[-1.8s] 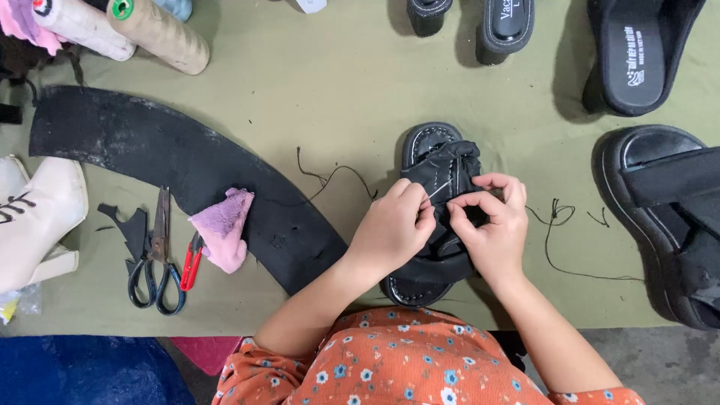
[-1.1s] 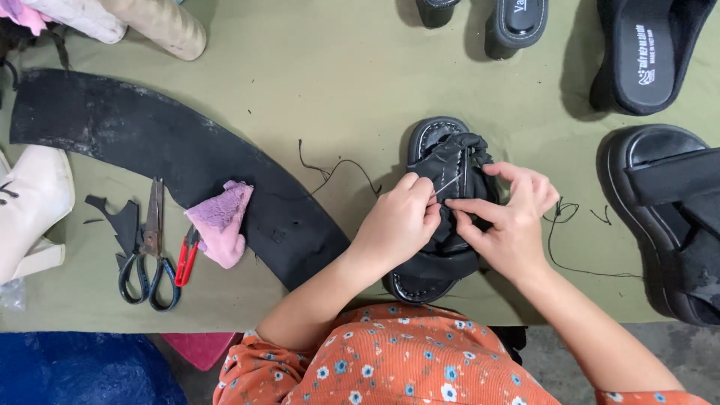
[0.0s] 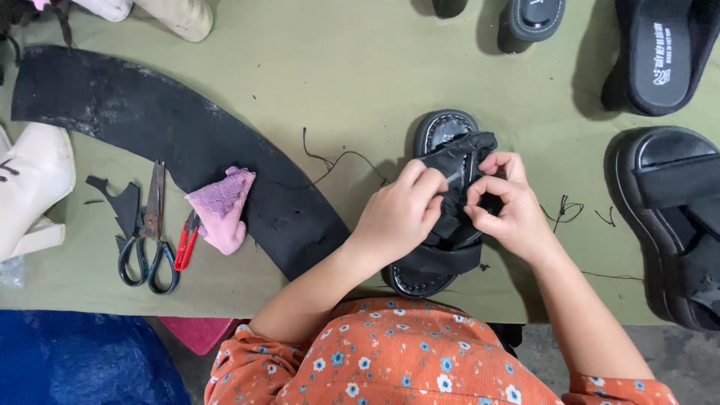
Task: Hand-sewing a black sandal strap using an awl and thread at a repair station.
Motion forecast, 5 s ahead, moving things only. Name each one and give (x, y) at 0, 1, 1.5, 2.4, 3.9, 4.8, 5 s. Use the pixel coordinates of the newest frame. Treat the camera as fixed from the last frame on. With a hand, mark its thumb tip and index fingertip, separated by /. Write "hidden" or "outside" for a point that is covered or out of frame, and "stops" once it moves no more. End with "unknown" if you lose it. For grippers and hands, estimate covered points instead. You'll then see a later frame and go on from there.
black strappy sandal: (443, 205) (441, 207) (447, 207) (440, 230) (435, 235) stops
wooden-handled awl: (443, 183) (313, 251) (270, 256) (435, 162) (426, 179) (422, 169) (421, 167)
long black sewing thread: (559, 216) (363, 217) (358, 205) (503, 240) (505, 258) (562, 224) (540, 203)
left hand: (435, 197)/(437, 196) (312, 222)/(322, 239) (254, 207)/(255, 218) (490, 171)/(465, 161) (465, 171)/(450, 181) (449, 161)/(452, 151) (454, 164)/(443, 165)
right hand: (466, 209)/(474, 204) (503, 191)/(496, 167) (500, 221)/(502, 207) (600, 246)/(583, 264) (532, 256)/(540, 280) (491, 252)/(488, 262) (553, 199)/(532, 217)

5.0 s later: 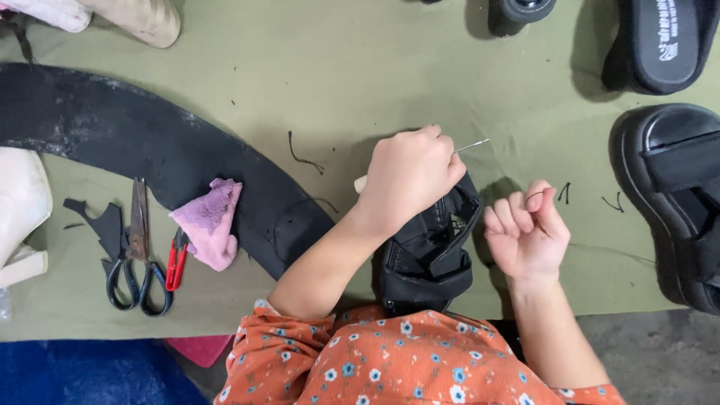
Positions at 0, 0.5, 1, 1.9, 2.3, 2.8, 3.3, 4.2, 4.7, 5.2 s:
black strappy sandal: (428, 234) (429, 227) (431, 227) (431, 227) (429, 234) (415, 233) (407, 216) (394, 231) (396, 228) (393, 223)
wooden-handled awl: (412, 165) (406, 175) (409, 175) (410, 177) (402, 170) (395, 208) (387, 259) hidden hidden (367, 271)
long black sewing thread: (540, 195) (494, 248) (496, 242) (502, 244) (519, 229) (504, 198) (522, 160) (510, 183) (428, 239) (442, 231)
left hand: (447, 160)/(436, 161) (443, 163)/(430, 170) (445, 161)/(431, 171) (444, 163)/(430, 176) (433, 161)/(420, 173) (369, 178)/(384, 176) (436, 255)/(474, 235) (379, 259)/(367, 264) (379, 264)/(350, 269) (383, 255)/(353, 258)
right hand: (553, 190)/(533, 211) (568, 231)/(546, 243) (566, 228)/(546, 237) (588, 221)/(568, 238) (593, 208)/(579, 220) (563, 174)/(563, 163) (459, 230)/(455, 228) (441, 238)/(439, 240) (465, 234)/(458, 256) (458, 237)/(463, 215)

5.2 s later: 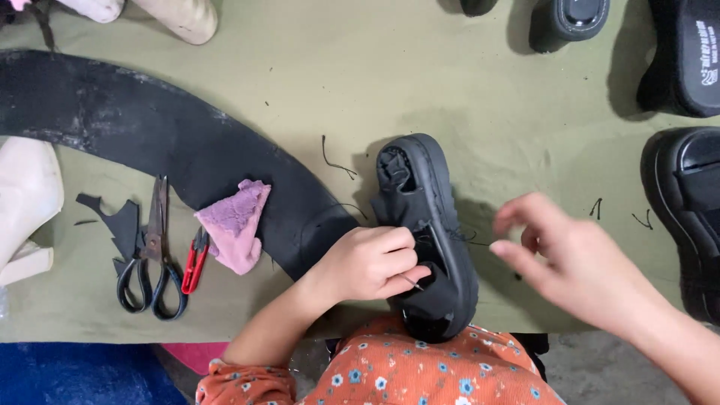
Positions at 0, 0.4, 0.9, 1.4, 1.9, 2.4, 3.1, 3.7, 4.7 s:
black strappy sandal: (428, 234) (446, 235) (472, 266) (486, 261) (490, 262) (496, 260) (489, 258) (492, 256) (523, 264)
wooden-handled awl: (409, 281) (413, 276) (420, 232) (426, 190) (429, 189) (436, 189) (425, 187) (424, 189) (418, 205)
long black sewing thread: (478, 243) (569, 262) (582, 259) (593, 246) (598, 246) (603, 249) (629, 253) (637, 253) (555, 206)
left hand: (426, 266)/(395, 267) (447, 273)/(425, 279) (467, 216)/(474, 188) (485, 180)/(477, 172) (491, 181)/(482, 168) (503, 183)/(494, 168) (484, 183)/(479, 173) (478, 182)/(471, 172) (459, 211)/(423, 213)
right hand: (499, 250)/(503, 228) (467, 230)/(479, 255) (475, 277)/(504, 300) (526, 239)/(549, 283) (544, 245)/(558, 286) (562, 244)/(570, 286) (584, 266)/(573, 286) (598, 211)/(589, 249) (535, 170)/(551, 190)

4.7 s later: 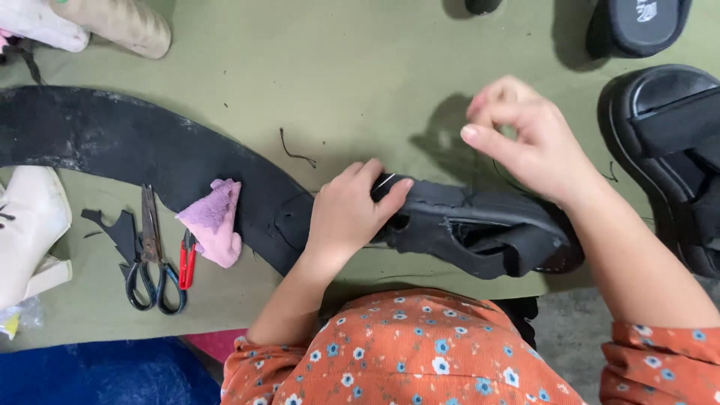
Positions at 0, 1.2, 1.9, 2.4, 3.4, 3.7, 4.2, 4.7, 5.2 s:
black strappy sandal: (472, 228) (434, 287) (420, 267) (425, 276) (512, 210) (488, 224) (433, 222) (456, 224) (451, 222)
wooden-handled awl: (380, 183) (332, 174) stops
long black sewing thread: (495, 166) (468, 147) (443, 179) (446, 175) (499, 287) (464, 205) (396, 188) (400, 213) (383, 212)
left hand: (405, 183)/(375, 190) (434, 239)/(449, 258) (428, 186)/(445, 189) (409, 176)/(425, 189) (480, 286)/(486, 306) (459, 236)/(466, 210) (388, 230)/(381, 231) (394, 246)/(389, 255) (380, 249)/(374, 262)
right hand: (464, 133)/(485, 151) (496, 256)/(481, 227) (427, 275)/(433, 236) (449, 288)/(445, 235) (541, 176)/(565, 134) (514, 160)/(522, 148) (406, 156)/(445, 171) (404, 185)/(436, 195) (398, 185)/(431, 193)

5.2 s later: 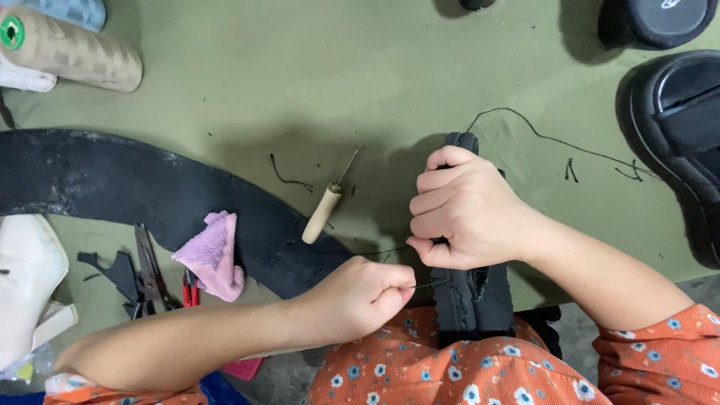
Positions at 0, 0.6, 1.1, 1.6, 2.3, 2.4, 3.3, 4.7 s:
black strappy sandal: (472, 268) (487, 272) (482, 277) (482, 276) (480, 281) (480, 286) (488, 282) (451, 251)
long black sewing thread: (394, 250) (401, 226) (377, 231) (364, 227) (363, 212) (362, 207) (352, 104) (357, 114)
left hand: (394, 291)/(389, 308) (355, 274)/(360, 289) (281, 275)/(296, 293) (248, 269)/(265, 297) (265, 214)/(283, 240) (274, 200)/(289, 228) (249, 73)/(252, 92) (448, 306)/(425, 228)
right hand: (408, 229)/(447, 233) (426, 226)/(468, 237) (424, 226)/(471, 238) (424, 225)/(465, 237) (431, 236)/(457, 251) (430, 239)/(446, 255) (392, 212)/(422, 228) (502, 221)/(485, 173)

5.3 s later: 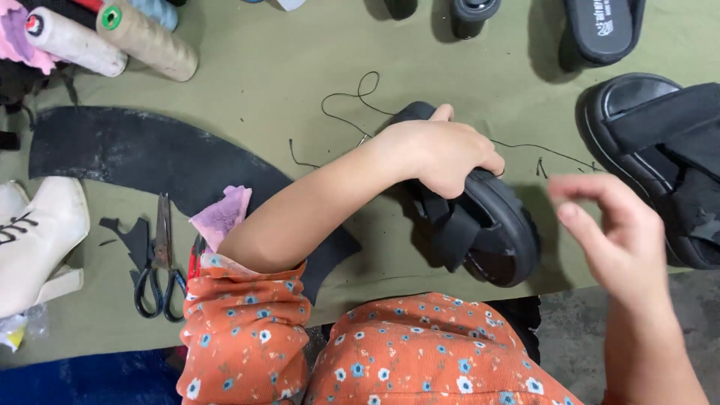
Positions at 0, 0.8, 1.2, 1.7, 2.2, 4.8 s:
black strappy sandal: (467, 202) (450, 207) (435, 212) (435, 211) (419, 210) (476, 205)
left hand: (439, 164)/(478, 188) (399, 197)/(398, 167) (405, 210)/(414, 200) (406, 208)/(423, 215) (402, 210)/(399, 226) (171, 211)/(184, 194)
right hand: (562, 204)/(556, 190) (468, 227)/(481, 201) (450, 235)/(467, 208) (445, 246)/(466, 212) (485, 198)/(510, 221) (646, 224)/(627, 219)

